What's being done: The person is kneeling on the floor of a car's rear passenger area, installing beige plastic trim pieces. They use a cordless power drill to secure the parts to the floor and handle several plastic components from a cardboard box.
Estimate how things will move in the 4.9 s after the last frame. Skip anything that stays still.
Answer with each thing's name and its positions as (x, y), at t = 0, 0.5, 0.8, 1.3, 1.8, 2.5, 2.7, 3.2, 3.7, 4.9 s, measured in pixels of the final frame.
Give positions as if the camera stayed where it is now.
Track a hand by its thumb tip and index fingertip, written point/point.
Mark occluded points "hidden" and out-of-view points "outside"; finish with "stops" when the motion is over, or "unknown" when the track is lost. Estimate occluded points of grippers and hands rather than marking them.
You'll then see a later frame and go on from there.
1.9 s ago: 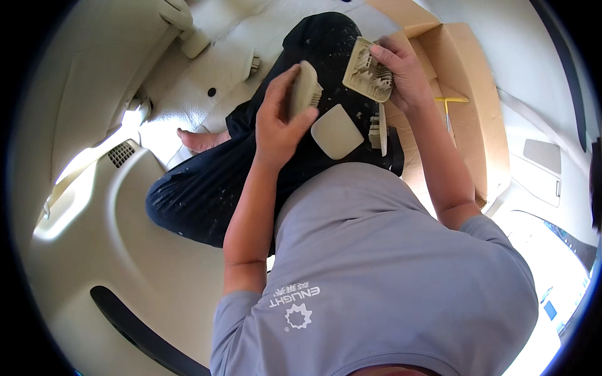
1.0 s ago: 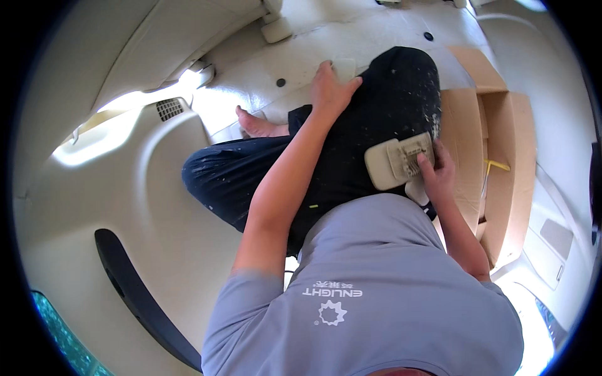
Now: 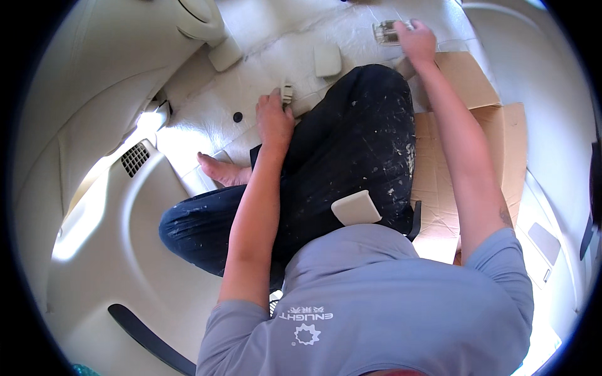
beige plastic trim cover: (327, 60) (327, 60) (327, 60) (327, 65) (321, 57) (325, 52) (326, 51) (322, 48) stops
beige plastic trim cover: (388, 32) (371, 49) (364, 57) stops
beige plastic trim cover: (286, 94) (301, 92) (301, 86) (297, 74) (292, 69) (291, 65) (295, 64) (301, 67) stops
left hand: (292, 110)/(281, 92) (299, 97)/(285, 84) (295, 88)/(290, 79) (291, 79)/(285, 70) (285, 77)/(281, 63) (288, 72)/(284, 59) (292, 71)/(289, 59) (294, 77)/(284, 73) (242, 50)/(218, 59) (242, 51)/(222, 64)
right hand: (398, 24)/(412, 22) (370, 59)/(377, 45) (388, 55)/(397, 47) (325, 61)/(323, 37) (326, 45)/(324, 27) (332, 37)/(329, 22) (333, 37)/(330, 23) (346, 46)/(340, 33) (312, 70)/(309, 69) (310, 74)/(306, 74)

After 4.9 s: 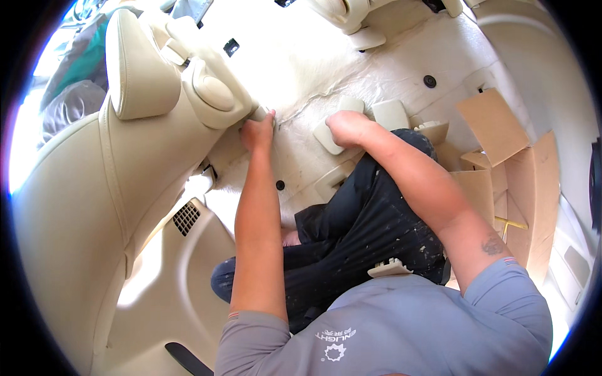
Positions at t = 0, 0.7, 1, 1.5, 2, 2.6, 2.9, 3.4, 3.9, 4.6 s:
beige plastic trim cover: (258, 115) (295, 100) (294, 72) (232, 52) (225, 50) (228, 43) (232, 36) (234, 40) (225, 49) (203, 36)
left hand: (272, 114)/(256, 127) (295, 113)/(294, 108) (297, 106)/(293, 101) (292, 129)/(291, 119) (290, 131)/(288, 121) (293, 132)/(289, 119) (294, 130)/(290, 117) (297, 129)/(293, 117) (294, 131)/(291, 122) (297, 135)/(295, 125)
right hand: (340, 135)/(337, 134) (307, 114)/(312, 106) (301, 69)/(299, 74) (236, 44)/(241, 41) (228, 47)/(236, 51) (237, 33)/(236, 39) (242, 36)/(234, 38) (239, 36)/(242, 39) (230, 49)/(237, 48) (196, 6)/(196, 13)

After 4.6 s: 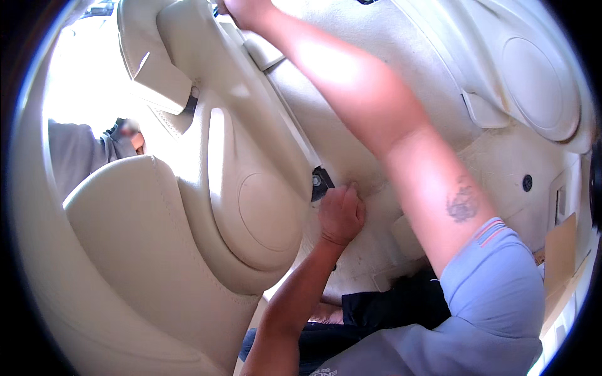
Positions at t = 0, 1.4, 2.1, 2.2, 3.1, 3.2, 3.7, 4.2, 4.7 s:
beige plastic trim cover: (427, 223) (427, 223) (426, 211) (433, 203) (269, 47) (261, 49) (259, 45) (262, 44) (249, 35)
beige plastic trim cover: (229, 25) hidden (398, 149) stops
left hand: (357, 199)/(356, 184) (351, 185)/(349, 177) (351, 184)/(349, 175) (350, 176)/(348, 168) (349, 192)/(350, 183) (348, 193)/(348, 185) (348, 192)/(348, 181) (350, 190)/(347, 191) (355, 192)/(353, 182)
right hand: outside (291, 57)/(300, 54) (432, 204)/(442, 171) (432, 201)/(431, 170) (259, 47)/(273, 38) (257, 46)/(273, 41) (256, 45)/(272, 42) (256, 34)/(275, 31) (234, 16)/(242, 22)

